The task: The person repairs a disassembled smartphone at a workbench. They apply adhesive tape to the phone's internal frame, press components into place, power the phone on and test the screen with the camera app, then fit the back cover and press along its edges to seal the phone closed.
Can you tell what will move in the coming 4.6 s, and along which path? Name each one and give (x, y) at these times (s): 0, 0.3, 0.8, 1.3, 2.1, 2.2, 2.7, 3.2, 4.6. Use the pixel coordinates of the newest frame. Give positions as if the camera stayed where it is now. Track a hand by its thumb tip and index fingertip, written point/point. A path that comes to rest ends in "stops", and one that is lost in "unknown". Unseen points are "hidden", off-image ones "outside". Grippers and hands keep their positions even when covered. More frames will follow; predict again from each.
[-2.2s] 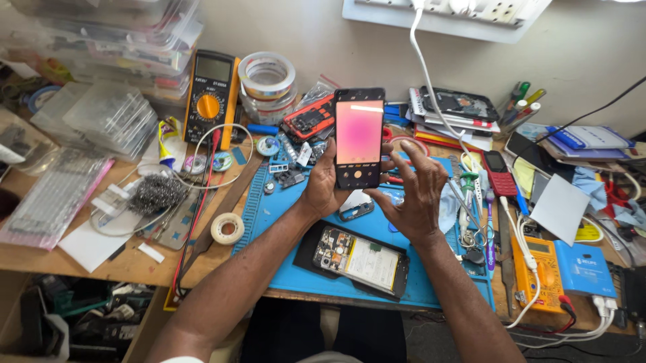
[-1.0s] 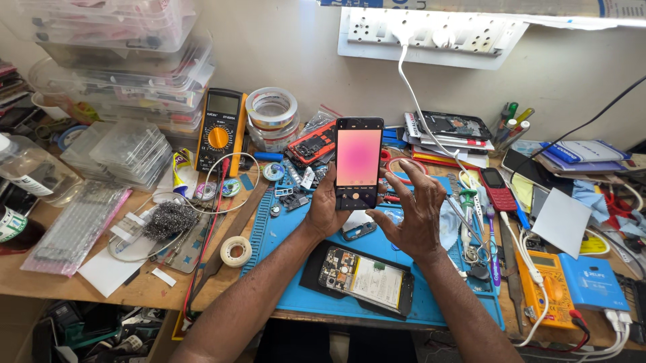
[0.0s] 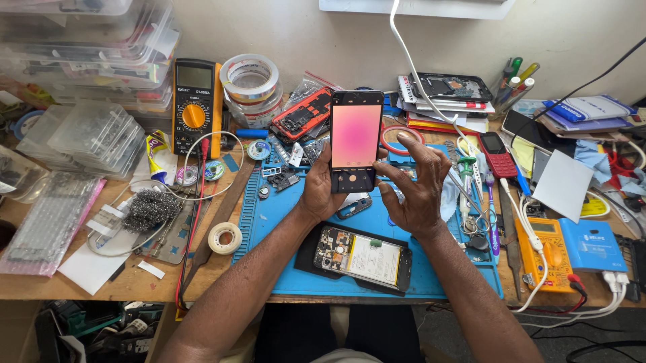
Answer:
left hand: (325, 140)/(371, 138) (324, 139)/(369, 136) (323, 139)/(368, 134) (323, 139)/(366, 135) (322, 140)/(357, 139) (322, 140)/(359, 139) (324, 139)/(360, 138) (322, 137)/(364, 135) (321, 136)/(356, 131)
right hand: (379, 181)/(376, 166) (380, 180)/(376, 163) (381, 180)/(377, 163) (380, 180)/(376, 163) (375, 183)/(372, 168) (374, 184)/(371, 169) (352, 198)/(349, 173) (366, 187)/(365, 171) (379, 184)/(381, 161)

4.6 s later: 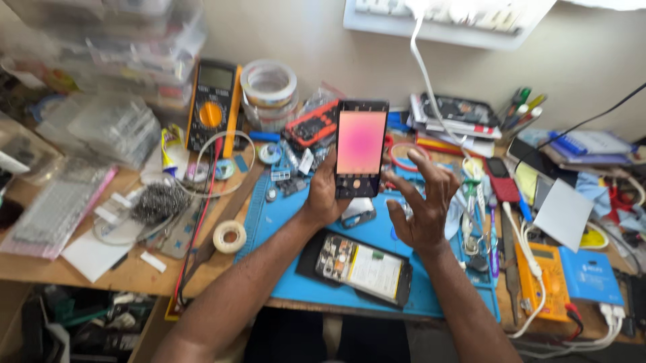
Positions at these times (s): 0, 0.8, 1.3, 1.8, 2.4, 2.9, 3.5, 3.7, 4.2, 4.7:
left hand: (332, 146)/(366, 144) (335, 148)/(378, 148) (336, 149)/(379, 149) (331, 153)/(362, 153) stops
right hand: (385, 198)/(390, 176) (397, 186)/(402, 164) (396, 184)/(403, 162) (378, 193)/(388, 156) (373, 195)/(384, 158) (377, 191)/(385, 158) stops

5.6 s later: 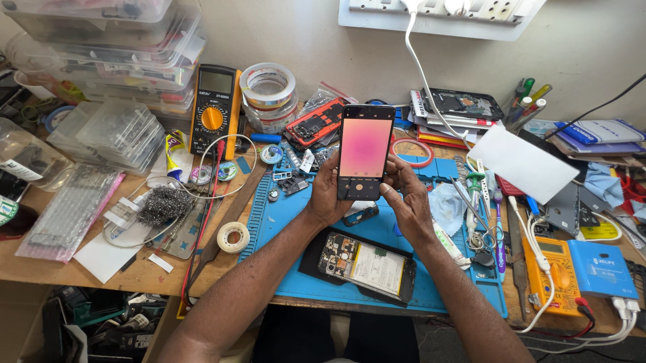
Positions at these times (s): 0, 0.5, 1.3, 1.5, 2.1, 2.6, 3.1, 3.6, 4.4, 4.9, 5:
black smartphone with lit screen and open back: (365, 152) (366, 152) (378, 163) (360, 184) (358, 201) stops
left hand: (335, 153)/(363, 154) (335, 152)/(364, 152) (369, 194)/(367, 140) (356, 215)/(355, 159) (353, 233)/(354, 177) (355, 237)/(357, 182) stops
right hand: (381, 188)/(386, 156) (382, 189)/(386, 157) (427, 170)/(426, 138) (418, 173)/(408, 153) (393, 195)/(389, 174) (394, 201)/(389, 184) (394, 200)/(390, 184) (393, 200)/(389, 185) (389, 199)/(386, 185) (403, 193)/(391, 183) (402, 194)/(391, 184)

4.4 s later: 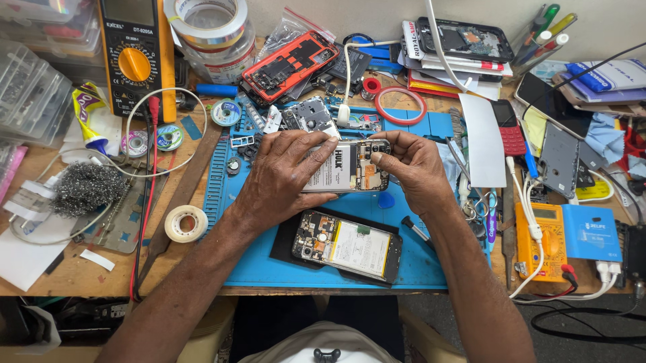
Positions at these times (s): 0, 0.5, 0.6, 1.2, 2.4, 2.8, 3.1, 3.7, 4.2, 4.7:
black smartphone with lit screen and open back: (339, 166) (336, 165) (336, 166) (337, 166) (338, 166) (337, 165) (327, 135) (288, 120) (297, 120) (296, 114)
left hand: (331, 204)/(334, 140) (330, 202)/(330, 138) (330, 203)/(330, 139) (330, 204)/(330, 140) (329, 203)/(335, 141) (331, 201)/(334, 137) (310, 160)/(326, 121) (247, 112)/(307, 109) (259, 111)/(311, 111) (257, 108)/(308, 108)
right hand: (373, 158)/(369, 140) (388, 149)/(375, 138) (388, 150)/(375, 138) (386, 152)/(377, 141) (382, 159)/(374, 144) (390, 150)/(377, 135) (412, 132)/(391, 109) (355, 160)/(360, 122) (308, 183)/(313, 133) (310, 209)/(304, 171)

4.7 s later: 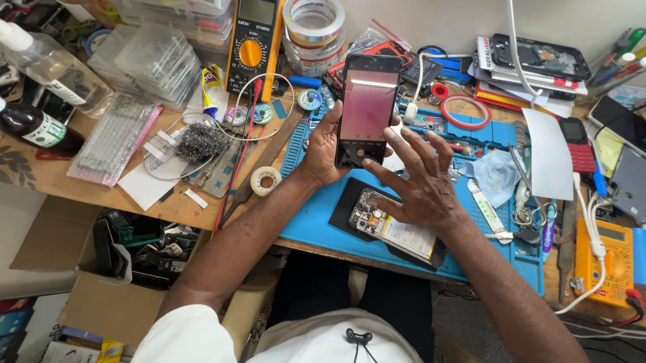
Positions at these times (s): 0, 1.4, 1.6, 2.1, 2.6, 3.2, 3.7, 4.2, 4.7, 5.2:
black smartphone with lit screen and open back: (367, 112) (396, 95) (399, 96) (397, 121) (409, 129) (408, 132) (409, 139) (414, 141) (419, 138) (406, 129)
left hand: (335, 103)/(379, 109) (360, 67)/(394, 68) (373, 44)/(388, 44) (388, 79)/(391, 75) (399, 89)/(403, 87) (399, 95)/(404, 98) (401, 100)/(408, 103) (391, 91)/(409, 89) (387, 101)/(428, 111) (375, 97)/(429, 116)
right hand: (365, 199)/(366, 163) (400, 157)/(395, 139) (401, 153)/(399, 137) (439, 114)/(429, 100) (435, 95)/(432, 86) (437, 98)/(434, 89) (438, 104)/(432, 93) (439, 108)/(434, 98) (446, 104)/(440, 93) (459, 91)/(437, 88)

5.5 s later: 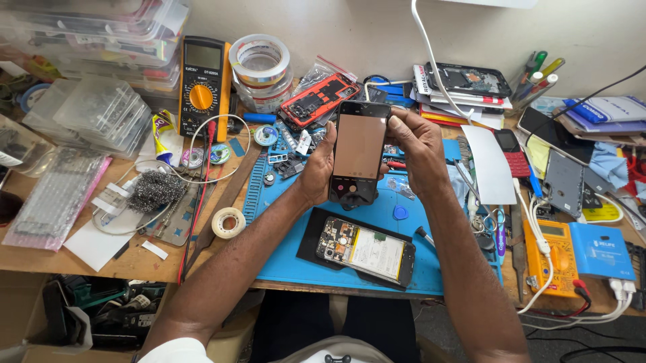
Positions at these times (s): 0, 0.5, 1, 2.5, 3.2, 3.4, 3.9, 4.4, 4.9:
black smartphone with lit screen and open back: (358, 151) (360, 156) (357, 150) (344, 136) (348, 139) (348, 138) (340, 128) stops
left hand: (325, 124)/(376, 131) (333, 126)/(379, 134) (325, 124)/(374, 134) (314, 116)/(361, 122) (314, 119)/(365, 127) (313, 118)/(364, 126) (308, 114)/(352, 116) stops
right hand: (393, 120)/(379, 113) (388, 127)/(382, 115) (401, 116)/(387, 105) (370, 137)/(366, 134) (394, 117)/(384, 110) (395, 117)/(385, 110) (377, 142)/(376, 104) (352, 165)/(359, 107) (356, 163)/(361, 106)

